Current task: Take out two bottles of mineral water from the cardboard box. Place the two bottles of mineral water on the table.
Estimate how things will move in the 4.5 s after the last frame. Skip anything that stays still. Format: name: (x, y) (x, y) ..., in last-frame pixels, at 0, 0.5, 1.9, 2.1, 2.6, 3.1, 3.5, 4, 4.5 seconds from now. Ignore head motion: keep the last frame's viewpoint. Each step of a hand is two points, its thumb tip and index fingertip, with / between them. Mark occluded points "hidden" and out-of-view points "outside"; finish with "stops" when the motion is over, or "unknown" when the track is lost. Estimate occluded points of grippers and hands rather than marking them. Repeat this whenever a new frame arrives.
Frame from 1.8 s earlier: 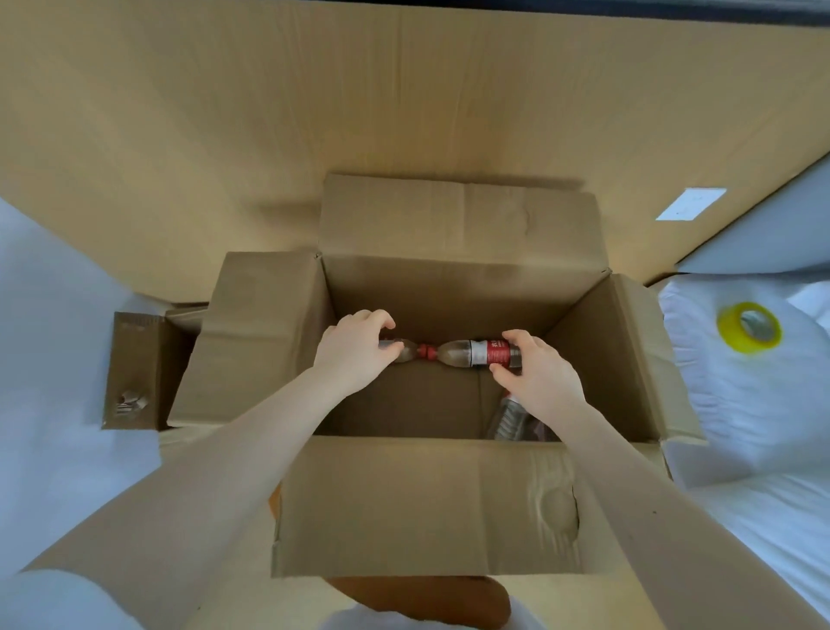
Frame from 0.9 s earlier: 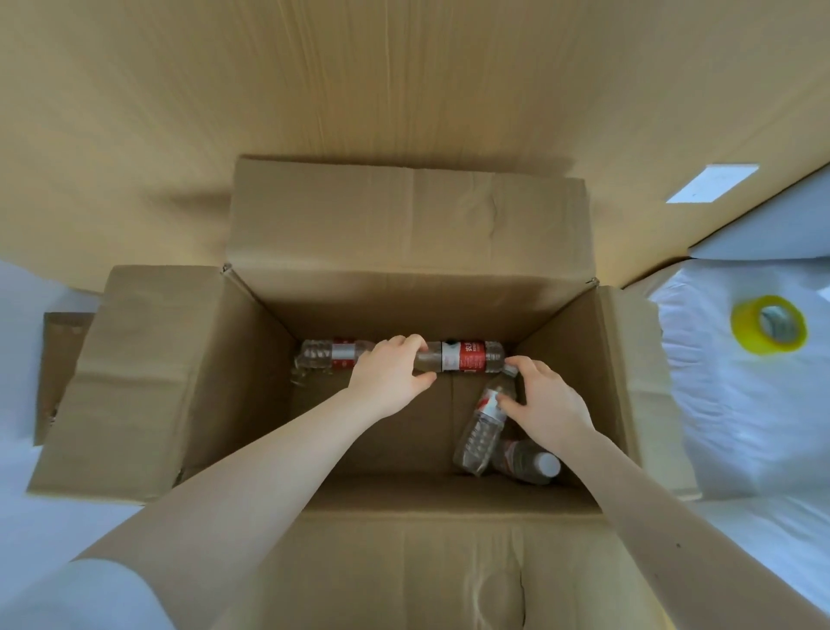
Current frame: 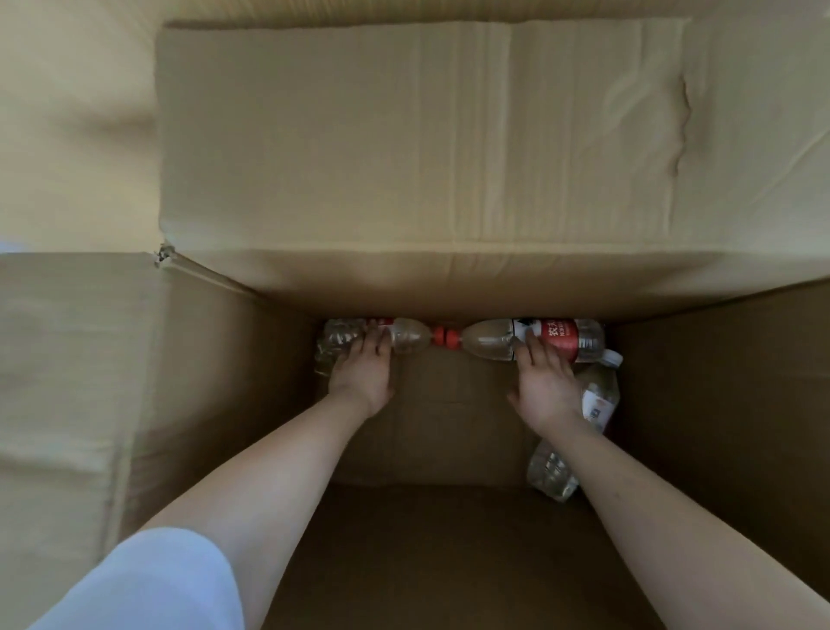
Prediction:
small red-capped water bottle: (376, 335) (377, 346) (420, 385) (434, 420) hidden hidden hidden hidden hidden
large red-capped water bottle: (532, 339) (531, 346) (582, 419) (653, 460) hidden hidden hidden hidden hidden
left hand: (386, 383)/(383, 324) (375, 362)/(384, 327) (410, 438)/(390, 374) (447, 493)/(407, 418) unknown
right hand: (509, 387)/(519, 332) (521, 375)/(518, 329) (579, 484)/(600, 388) (648, 556)/(707, 442) unknown

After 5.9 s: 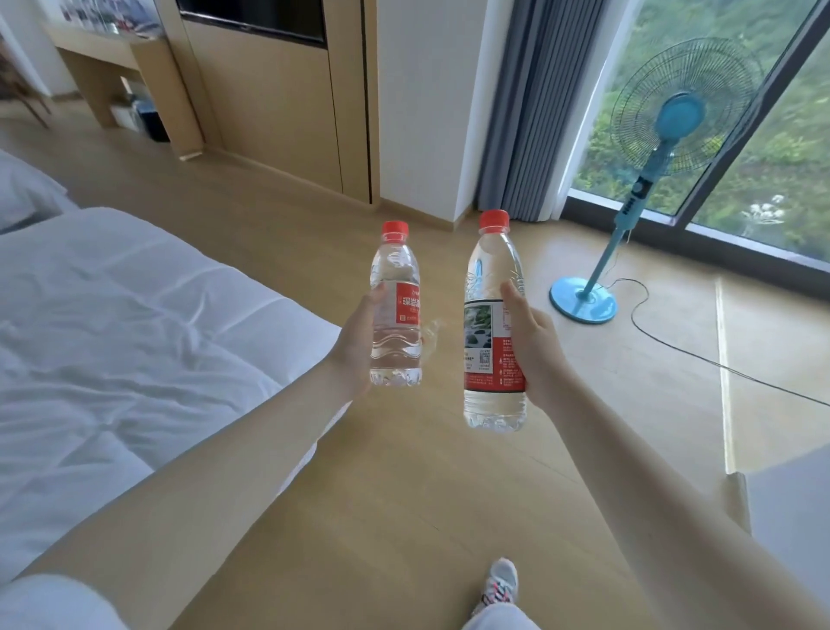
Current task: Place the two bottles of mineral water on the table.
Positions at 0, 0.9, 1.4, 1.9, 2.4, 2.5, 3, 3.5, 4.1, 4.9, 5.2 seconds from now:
small red-capped water bottle: (396, 307) (503, 205) (511, 176) (457, 141) (404, 123) (399, 113) (376, 99) (320, 92) (248, 75) (180, 44) (162, 36)
large red-capped water bottle: (495, 325) (563, 206) (565, 179) (499, 137) (444, 115) (436, 106) (407, 87) (349, 78) (274, 63) (202, 47) (186, 47)
left hand: (390, 282)/(414, 312) (506, 189)/(512, 217) (515, 159)/(520, 192) (456, 129)/(465, 151) (401, 113)/(412, 130) (396, 103)/(407, 119) (374, 88)/(381, 105) (316, 81)/(326, 97) (242, 68)/(252, 78) (175, 38)/(189, 45) (161, 28)/(172, 43)
right hand: (497, 284)/(477, 312) (565, 179)/(551, 200) (567, 155)/(556, 172) (498, 119)/(492, 133) (439, 98)/(435, 114) (431, 89)/(427, 105) (401, 72)/(398, 88) (342, 64)/(342, 79) (265, 47)/(266, 65) (192, 33)/(195, 49) (176, 32)/(180, 49)

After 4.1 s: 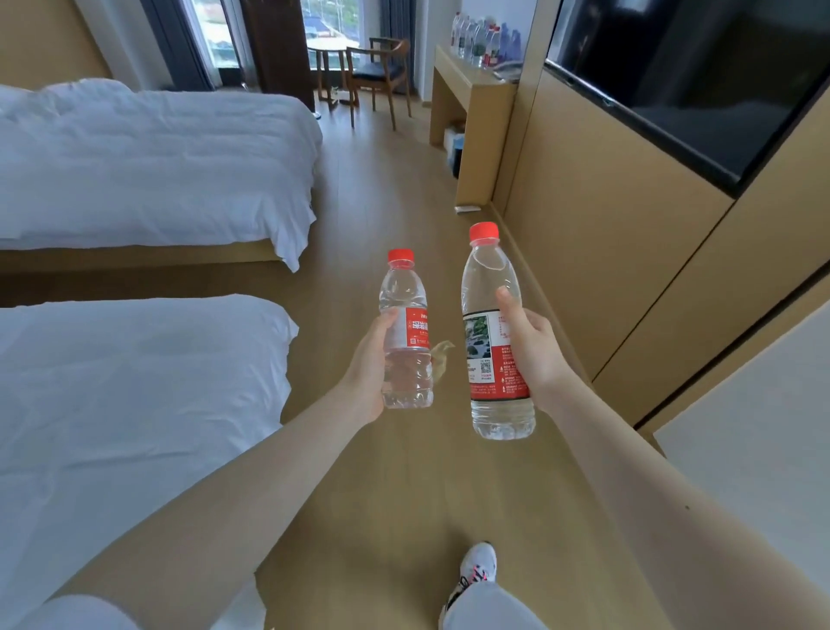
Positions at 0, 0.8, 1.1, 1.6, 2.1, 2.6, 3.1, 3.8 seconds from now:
small red-capped water bottle: (406, 331) (394, 163) (391, 136) (366, 85) (370, 97) (403, 66) (409, 58) (408, 41)
large red-capped water bottle: (495, 335) (442, 170) (434, 152) (406, 102) (405, 102) (428, 72) (435, 65) (427, 41)
left hand: (399, 313)/(419, 336) (394, 151)/(412, 167) (396, 124)/(407, 146) (367, 69)/(381, 97) (368, 92)/(383, 99) (402, 59)/(411, 71) (407, 52)/(418, 60) (408, 33)/(414, 47)
right hand: (491, 291)/(476, 322) (439, 143)/(431, 169) (432, 127)/(426, 152) (404, 80)/(401, 103) (403, 85)/(402, 102) (427, 55)/(424, 72) (434, 49)/(431, 65) (424, 29)/(424, 41)

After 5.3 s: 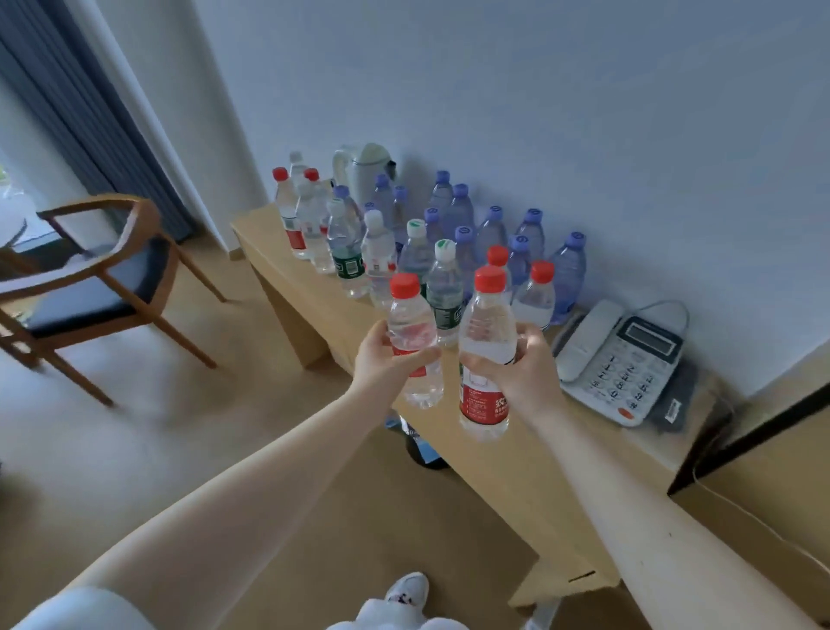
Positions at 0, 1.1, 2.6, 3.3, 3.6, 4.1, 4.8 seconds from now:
small red-capped water bottle: (414, 343) (457, 337) hidden hidden hidden hidden hidden
large red-capped water bottle: (486, 356) (509, 350) hidden hidden hidden hidden hidden
left hand: (442, 349)/(416, 328) (464, 357)/(452, 331) unknown
right hand: (458, 358)/(496, 331) (482, 352)/(531, 342) unknown

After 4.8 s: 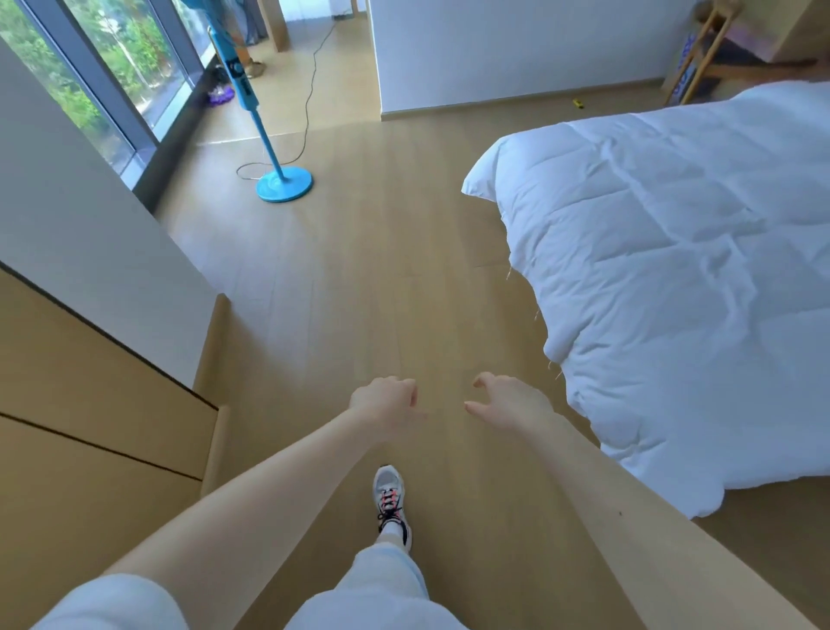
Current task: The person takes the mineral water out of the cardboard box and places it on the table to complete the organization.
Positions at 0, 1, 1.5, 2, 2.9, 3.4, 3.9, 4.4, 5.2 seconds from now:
left hand: (424, 405)/(410, 401) (371, 194)/(365, 196) (390, 124)/(384, 127) (396, 95)/(391, 99) (394, 56)/(391, 61) (426, 21)/(423, 26) (466, 14)/(464, 17) outside/(502, 2) outside
right hand: (465, 398)/(475, 379) (393, 191)/(403, 190) (407, 114)/(414, 117) (414, 95)/(422, 98) (408, 54)/(415, 58) (440, 23)/(445, 26) (478, 15)/(486, 19) (514, 1)/(523, 6) outside

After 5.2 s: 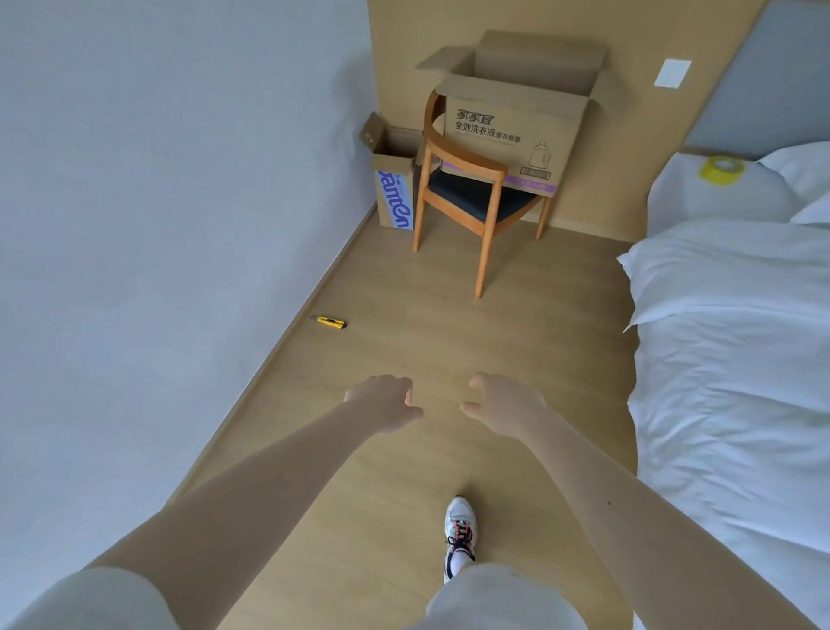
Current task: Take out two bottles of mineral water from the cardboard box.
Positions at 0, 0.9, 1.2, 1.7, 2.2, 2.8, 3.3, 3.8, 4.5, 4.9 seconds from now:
left hand: (417, 404)/(406, 399) (470, 214)/(459, 216) (447, 166)/(441, 169) (444, 131)/(439, 136) (466, 59)/(462, 62) (511, 47)/(509, 47) (521, 86)/(519, 87) (538, 103)/(536, 104) stops
right hand: (465, 398)/(474, 381) (491, 226)/(498, 224) (472, 172)/(481, 174) (463, 128)/(471, 127) (483, 60)/(488, 57) (532, 60)/(539, 61) (547, 86)/(554, 91) (559, 92)/(565, 95) (562, 84)/(568, 85) (555, 98)/(563, 99)

